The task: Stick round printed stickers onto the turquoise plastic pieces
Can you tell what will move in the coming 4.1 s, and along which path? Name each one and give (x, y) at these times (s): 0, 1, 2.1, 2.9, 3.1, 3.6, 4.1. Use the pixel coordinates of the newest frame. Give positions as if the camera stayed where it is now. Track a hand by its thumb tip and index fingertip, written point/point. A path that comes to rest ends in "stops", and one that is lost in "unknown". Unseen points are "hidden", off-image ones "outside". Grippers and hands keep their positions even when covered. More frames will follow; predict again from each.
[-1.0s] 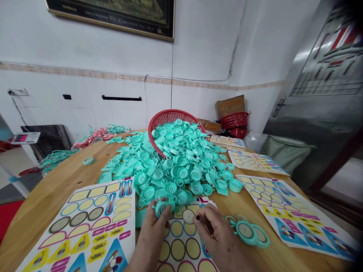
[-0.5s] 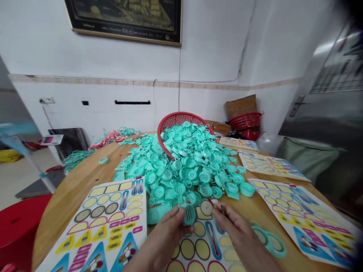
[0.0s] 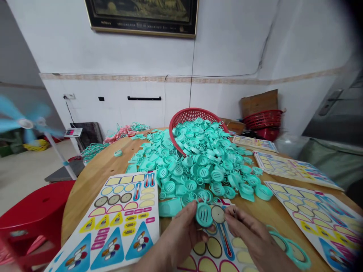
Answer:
round turquoise plastic piece: (204, 215) (210, 219) (210, 218) (211, 218) (211, 218) (207, 217) (235, 226)
round beige printed sticker: (218, 215) (212, 219) (211, 217) (211, 218) (212, 218) (209, 219) (237, 226)
left hand: (196, 201)/(208, 203) (202, 206)/(209, 205) (204, 207)/(208, 205) (203, 207)/(207, 203) (208, 213)/(209, 205) (213, 216)/(210, 204) (209, 216)/(205, 200)
right hand: (225, 212)/(222, 215) (218, 215)/(222, 226) (217, 218)/(221, 228) (218, 219)/(222, 227) (220, 220)/(221, 226) (214, 224)/(213, 213) (238, 218)/(233, 224)

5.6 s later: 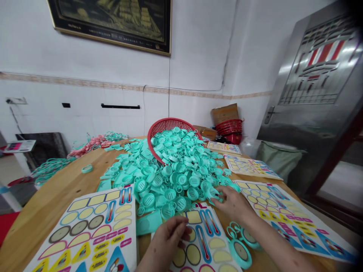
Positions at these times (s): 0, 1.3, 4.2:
round turquoise plastic piece: (213, 194) (162, 213) (167, 219)
left hand: (188, 223)/(190, 222) (162, 203)/(163, 201) (167, 215)/(166, 210)
right hand: (214, 198)/(214, 195) outside (356, 261)/outside

